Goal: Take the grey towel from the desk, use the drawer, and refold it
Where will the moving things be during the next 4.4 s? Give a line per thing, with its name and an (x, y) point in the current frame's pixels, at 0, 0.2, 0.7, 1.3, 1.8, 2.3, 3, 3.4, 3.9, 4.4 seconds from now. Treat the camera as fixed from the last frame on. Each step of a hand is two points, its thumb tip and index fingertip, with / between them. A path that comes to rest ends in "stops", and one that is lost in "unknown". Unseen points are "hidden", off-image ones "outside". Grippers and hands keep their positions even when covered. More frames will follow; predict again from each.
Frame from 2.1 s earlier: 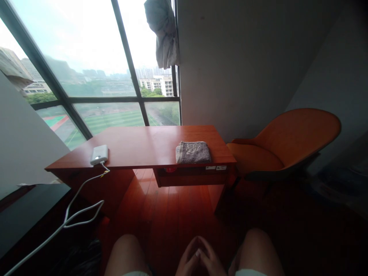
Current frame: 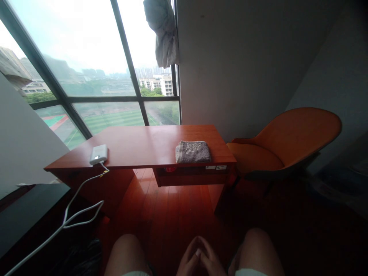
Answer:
left hand: (197, 253)/(199, 239) (198, 252)/(199, 239) (197, 252)/(198, 239) (197, 252)/(199, 239) (198, 254)/(199, 239) (198, 253)/(199, 238) (197, 254)/(198, 239) (198, 253)/(199, 238) (197, 252)/(198, 238) (192, 208)/(191, 194)
right hand: (200, 249)/(198, 238) (200, 249)/(198, 238) (200, 248)/(198, 238) (199, 249)/(199, 238) (195, 254)/(198, 239) (195, 254)/(198, 239) (194, 255)/(197, 240) (194, 254)/(197, 239) (196, 254)/(198, 239) (204, 253)/(202, 243)

